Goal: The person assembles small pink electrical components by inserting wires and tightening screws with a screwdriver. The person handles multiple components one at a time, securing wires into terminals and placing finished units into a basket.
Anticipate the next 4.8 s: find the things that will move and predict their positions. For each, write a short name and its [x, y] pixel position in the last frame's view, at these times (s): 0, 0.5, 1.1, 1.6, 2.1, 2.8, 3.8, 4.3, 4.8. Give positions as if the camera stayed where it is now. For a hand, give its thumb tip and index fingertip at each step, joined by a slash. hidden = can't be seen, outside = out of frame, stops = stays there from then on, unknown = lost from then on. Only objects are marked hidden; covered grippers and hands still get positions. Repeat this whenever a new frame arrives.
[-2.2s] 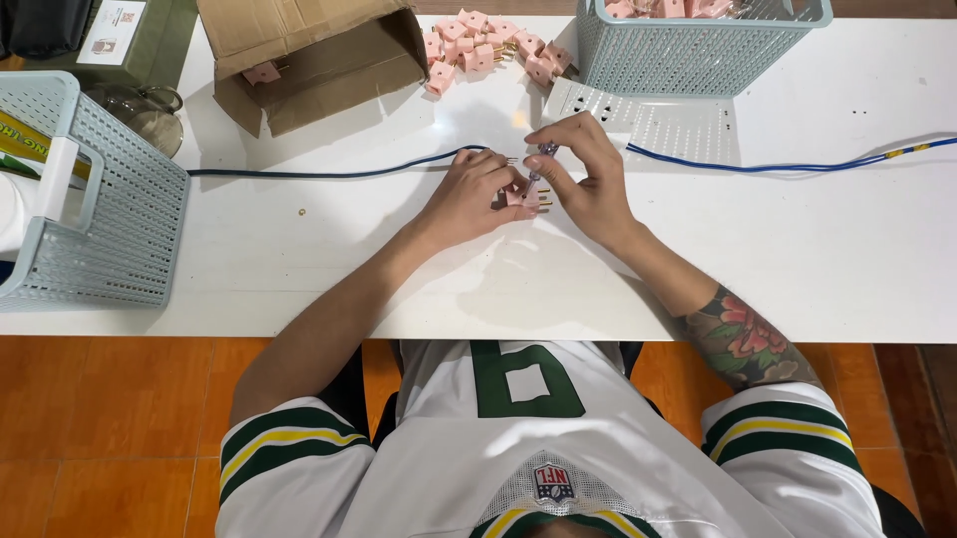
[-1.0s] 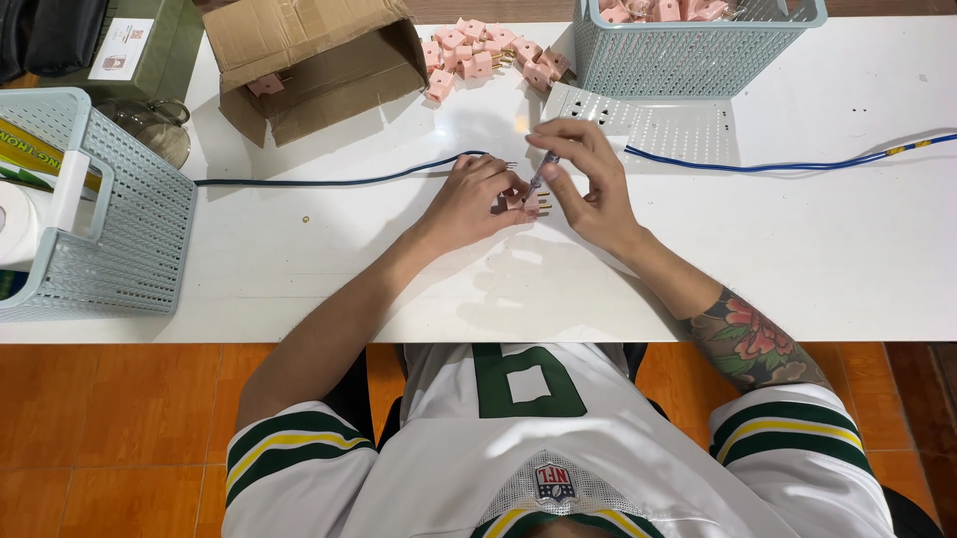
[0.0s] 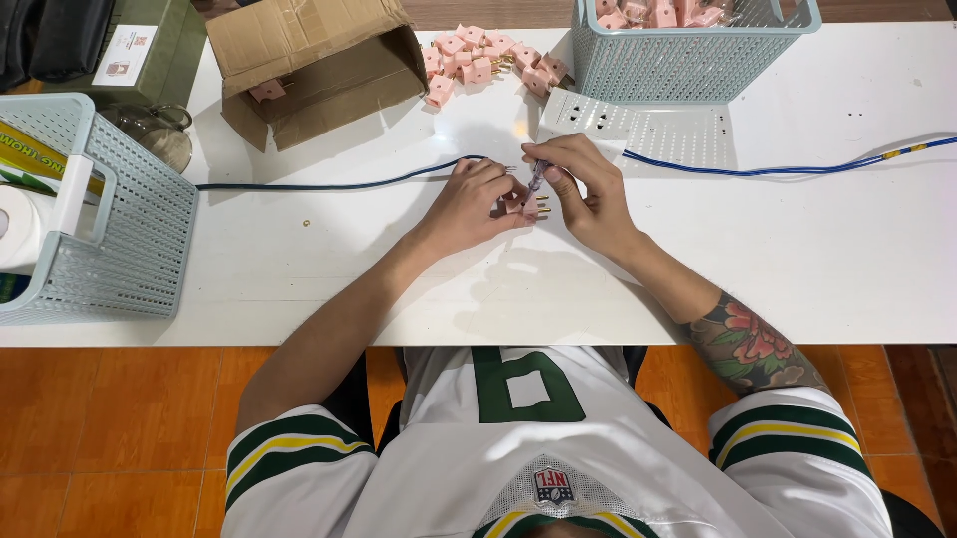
right hand: [545, 168]/[525, 148] [535, 177]/[524, 161] [542, 173]/[524, 158] [530, 180]/[523, 157] [540, 176]/[523, 165] [544, 175]/[529, 150] [536, 181]/[523, 163] [541, 177]/[524, 151] [529, 182]/[522, 154]

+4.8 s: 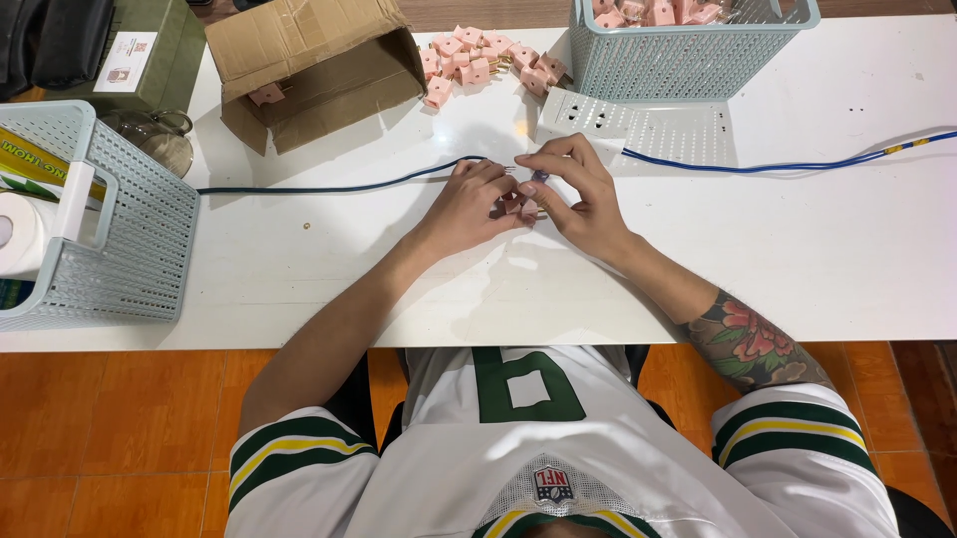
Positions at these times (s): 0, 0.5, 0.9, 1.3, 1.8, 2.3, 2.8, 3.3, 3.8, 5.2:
clear purple screwdriver: [538, 179] [535, 174] [576, 136] [600, 118] [608, 140] [560, 178] [556, 211] [564, 186] [560, 191] [570, 180]
pink plug body with brass pins: [529, 211] [529, 211] [527, 205] [527, 200] [520, 197] [510, 186] [501, 168] [505, 179] [516, 189] [519, 179]
left hand: [532, 219]/[517, 201] [532, 219]/[520, 200] [532, 214]/[520, 200] [521, 189]/[529, 187] [511, 172]/[525, 183] [504, 162]/[517, 166] [481, 150]/[504, 156] [493, 155]/[509, 166] [527, 200]/[522, 172] [528, 201]/[527, 155]
right hand: [528, 182]/[520, 155] [536, 175]/[524, 137] [581, 135]/[592, 93] [610, 117]/[634, 67] [577, 129]/[601, 76] [529, 194]/[534, 163] [527, 215]/[528, 211] [528, 191]/[529, 163] [523, 203]/[532, 176] [529, 193]/[537, 167]

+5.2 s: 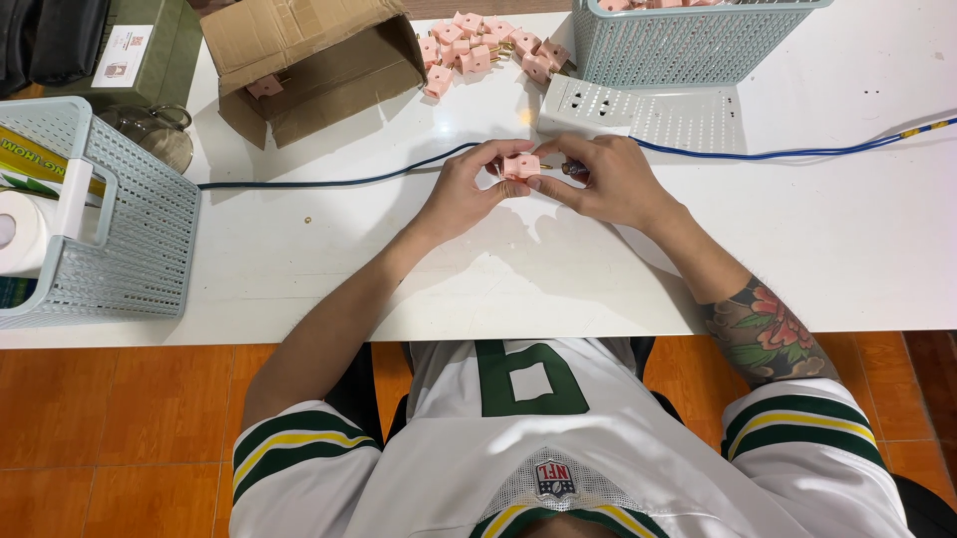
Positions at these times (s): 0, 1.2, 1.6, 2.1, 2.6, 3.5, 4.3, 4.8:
clear purple screwdriver: [574, 169] [587, 148] [585, 111] [592, 117] [574, 138] [553, 168] [549, 172] [549, 175]
pink plug body with brass pins: [522, 169] [519, 171] [517, 171] [525, 203] stops
pink plug cover: [522, 164] [545, 152] stops
left hand: [531, 192]/[529, 144] [530, 187]/[533, 152] [529, 186]/[534, 160] [540, 218]/[543, 200] [540, 222]/[538, 193] [538, 216]/[529, 202] stops
right hand: [532, 183]/[540, 156] [558, 147]/[575, 157] [573, 120]/[576, 81] [576, 120]/[581, 101] [568, 138]/[568, 105] [548, 165]/[542, 134] [545, 167]/[539, 143] [553, 166]/[535, 148]

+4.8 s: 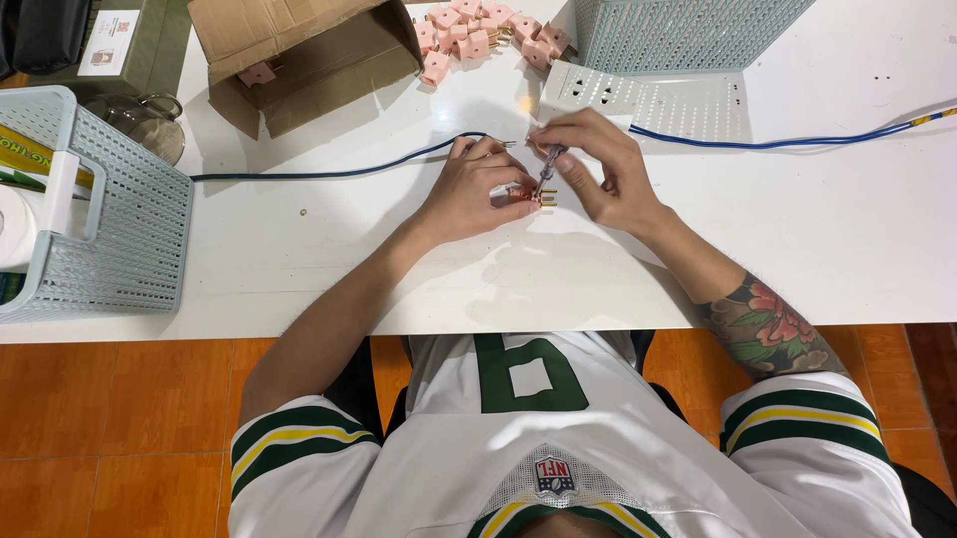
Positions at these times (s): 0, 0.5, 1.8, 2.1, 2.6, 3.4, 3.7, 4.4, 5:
clear purple screwdriver: [549, 166] [550, 166] [561, 165] [553, 167] [554, 164] [556, 161] [554, 159] [568, 142] [562, 148]
left hand: [536, 207]/[532, 193] [535, 206]/[534, 192] [534, 204]/[530, 190] [533, 205]/[528, 189] [535, 205]/[529, 190] [536, 206]/[531, 187] [537, 206]/[531, 187] [495, 174]/[490, 160] [523, 210]/[526, 188]
right hand: [553, 156]/[535, 138] [547, 160]/[535, 138] [567, 163]/[564, 128] [556, 170]/[553, 136] [558, 170]/[556, 135] [553, 167]/[553, 128] [551, 166]/[549, 123] [573, 144]/[585, 103] [567, 152]/[574, 114]

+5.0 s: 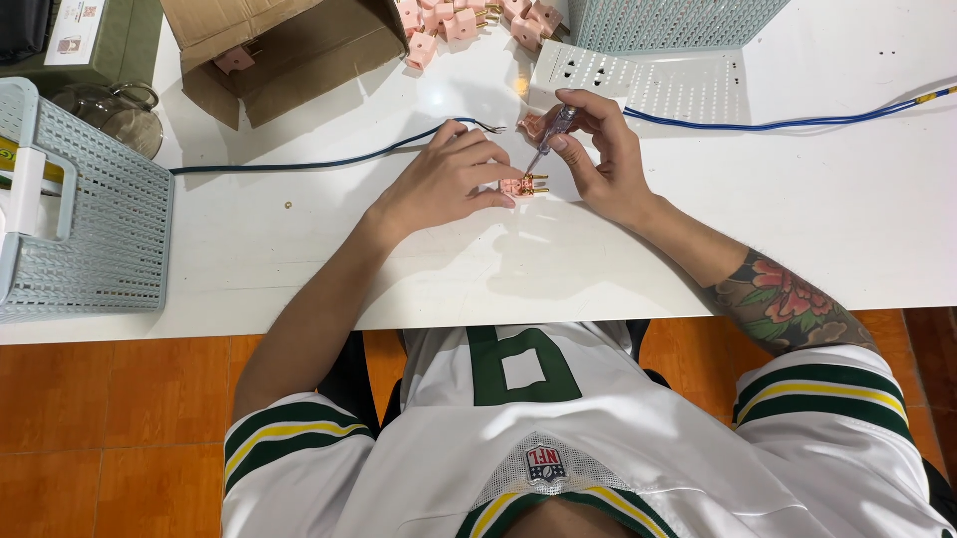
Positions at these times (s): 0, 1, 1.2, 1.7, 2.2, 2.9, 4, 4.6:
clear purple screwdriver: [552, 133] [546, 149] stops
left hand: [514, 198]/[516, 176] [515, 200]/[513, 191] stops
right hand: [557, 137]/[563, 97] [544, 156]/[547, 116] [543, 157]/[545, 117] [536, 165]/[537, 126] [538, 161]/[533, 128] [533, 164]/[537, 125] [536, 159]/[537, 124] [537, 157]/[540, 120]

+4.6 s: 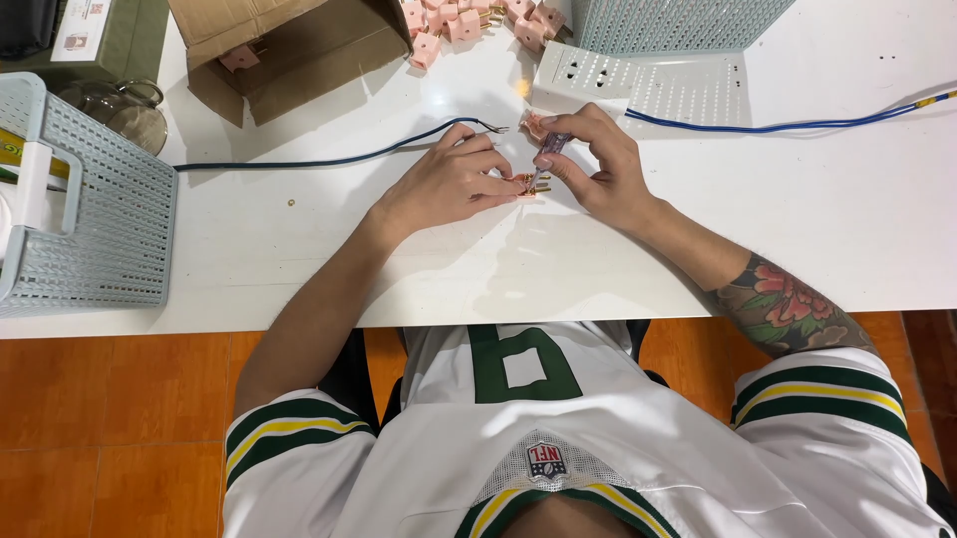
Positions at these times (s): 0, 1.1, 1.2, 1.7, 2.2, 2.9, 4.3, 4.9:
clear purple screwdriver: [549, 152] [550, 154] [550, 153] [547, 155] [548, 153] [553, 149] [561, 136] [548, 107]
left hand: [516, 200]/[521, 194] [517, 200]/[521, 195] [516, 200]/[521, 195] [517, 201]/[522, 195] [516, 200]/[521, 195] [518, 201]/[522, 193] [515, 193]/[502, 185] [469, 122]/[473, 103]
right hand: [541, 156]/[544, 120] [535, 160]/[543, 126] [534, 160]/[541, 126] [545, 157]/[542, 125] [554, 149]/[540, 120] [560, 145]/[549, 104] [569, 130]/[567, 107] [572, 118]/[566, 118]

